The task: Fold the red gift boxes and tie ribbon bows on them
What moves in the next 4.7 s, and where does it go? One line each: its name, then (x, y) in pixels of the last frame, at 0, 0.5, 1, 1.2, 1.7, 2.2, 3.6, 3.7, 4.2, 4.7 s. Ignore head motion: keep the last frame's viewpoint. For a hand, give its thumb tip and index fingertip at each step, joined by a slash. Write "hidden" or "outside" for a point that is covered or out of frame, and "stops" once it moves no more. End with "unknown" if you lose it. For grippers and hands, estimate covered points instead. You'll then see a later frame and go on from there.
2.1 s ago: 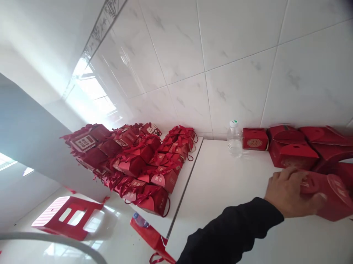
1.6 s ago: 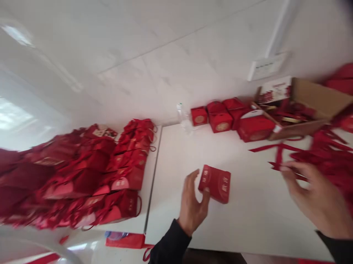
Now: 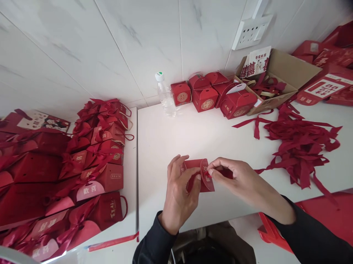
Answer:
dark red ribbon: (263, 170) (264, 171) (262, 171) (251, 166) (243, 170) (241, 173) (241, 173) (244, 174) (252, 170) (238, 176)
left hand: (195, 176)/(203, 171) (195, 177)/(204, 172) (196, 175)/(201, 174) (192, 175)/(195, 170) (186, 180)/(180, 165) (184, 179)/(180, 165) (187, 182)/(182, 165) (190, 184)/(181, 163) (185, 181)/(182, 166) (186, 181)/(183, 166)
right hand: (210, 170)/(209, 176) (209, 171)/(208, 175) (208, 168)/(203, 166) (202, 170)/(198, 172) (195, 174)/(195, 180) (192, 172)/(193, 179) (197, 171)/(194, 174) (198, 171)/(194, 170) (201, 171)/(202, 176) (190, 167)/(190, 175)

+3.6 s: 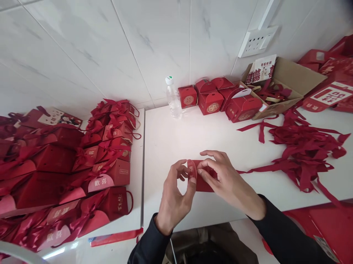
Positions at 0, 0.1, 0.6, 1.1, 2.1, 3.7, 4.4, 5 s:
dark red ribbon: (245, 172) (249, 173) (256, 170) (243, 174) (240, 175) (242, 175) (182, 167) (202, 169)
left hand: (193, 179)/(189, 162) (195, 181)/(188, 161) (191, 178)/(188, 163) (192, 178)/(190, 164) (192, 173)/(195, 170) (190, 175)/(189, 169) (137, 150)/(138, 153) (193, 168)/(196, 162)
right hand: (203, 169)/(200, 172) (204, 169)/(199, 169) (207, 170)/(207, 174) (196, 165)/(195, 173) (195, 165)/(195, 173) (195, 166)/(193, 172) (231, 169)/(229, 184) (222, 167)/(220, 176)

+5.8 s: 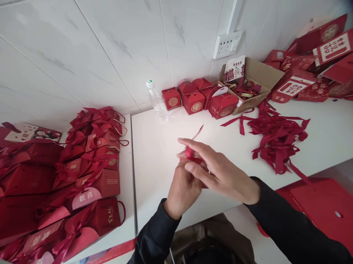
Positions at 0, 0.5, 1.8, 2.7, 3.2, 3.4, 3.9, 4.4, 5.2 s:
red gift box with pinkish lettered flaps: (196, 170) (196, 173) (195, 173) (194, 177) (192, 174) (191, 174) (192, 175) (197, 187) (200, 192)
dark red ribbon: (190, 152) (185, 160) (192, 168) (187, 163) (191, 168) (188, 165) (189, 162) (196, 175) (195, 176)
left hand: (207, 165)/(205, 176) (190, 165)/(198, 164) (181, 164)/(186, 168) (188, 166)/(181, 161) (178, 166)/(185, 162) (181, 164)/(187, 161) (186, 161)/(192, 165) (194, 166)/(195, 176) (195, 166)/(197, 186)
right hand: (189, 161)/(178, 142) (205, 150)/(200, 158) (205, 160)/(202, 158) (192, 164)/(185, 161) (198, 165)/(194, 166) (195, 165)/(190, 163) (193, 160)/(190, 161) (191, 163)/(189, 166) (202, 171)/(195, 162)

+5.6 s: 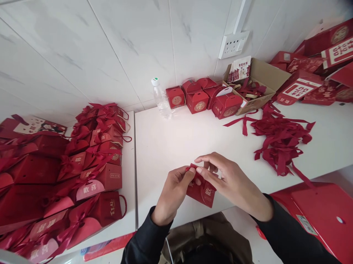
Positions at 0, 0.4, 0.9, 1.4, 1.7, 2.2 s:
dark red ribbon: (196, 174) (196, 179) (201, 177) (199, 179) (198, 179) (205, 181)
left hand: (197, 168)/(201, 182) (196, 169)/(204, 170) (197, 169)/(201, 171) (202, 171)/(202, 174) (206, 181)/(202, 175) (196, 180)/(206, 178)
right hand: (199, 166)/(196, 167) (204, 177)/(201, 180) (209, 172)/(207, 173) (205, 178)/(204, 180) (209, 181)/(204, 171) (206, 171)/(199, 171)

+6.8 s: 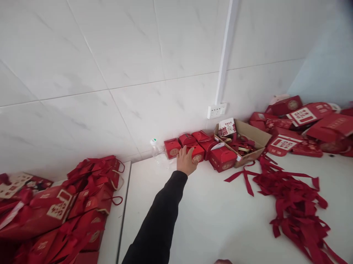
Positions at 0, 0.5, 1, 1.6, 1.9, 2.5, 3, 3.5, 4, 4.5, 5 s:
red gift box with gold round emblem: (195, 150) (192, 180) (182, 248) (183, 257) (184, 256) (186, 254) outside (180, 262) (180, 262) (179, 263) (184, 257)
dark red ribbon: (248, 183) (248, 183) (247, 181) (235, 218) (233, 221) (232, 217) (220, 223) (221, 224) (221, 225) (218, 229) (182, 252)
left hand: (195, 160)/(194, 150) (193, 189)/(193, 178) outside/(180, 251) outside/(174, 262) outside/(179, 247) (179, 259)/(184, 250) outside/(172, 263) outside/(161, 252) outside/(164, 254) outside outside

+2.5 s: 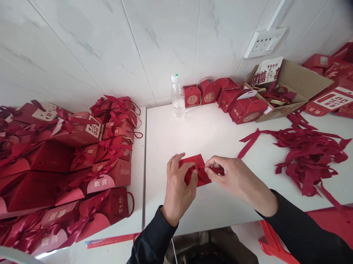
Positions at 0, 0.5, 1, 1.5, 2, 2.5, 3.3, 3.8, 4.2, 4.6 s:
dark red ribbon: (244, 151) (235, 151) (233, 154) (232, 155) (230, 156) (190, 171) (194, 167) (184, 158) (185, 163) (186, 167)
left hand: (192, 170)/(196, 166) (186, 173)/(189, 169) (186, 180)/(178, 164) (185, 179)/(181, 165) (180, 173)/(184, 173) (136, 178)/(143, 183) (186, 155)/(190, 157) (191, 155)/(192, 171) (195, 167)/(198, 167) (188, 165)/(191, 163)
right hand: (207, 169)/(207, 173) (194, 168)/(190, 171) (191, 168)/(191, 174) (190, 169)/(188, 175) (189, 170)/(185, 170) (213, 175)/(210, 188) (204, 163)/(202, 168) (194, 163)/(186, 142) (207, 155)/(200, 154) (197, 163)/(197, 167)

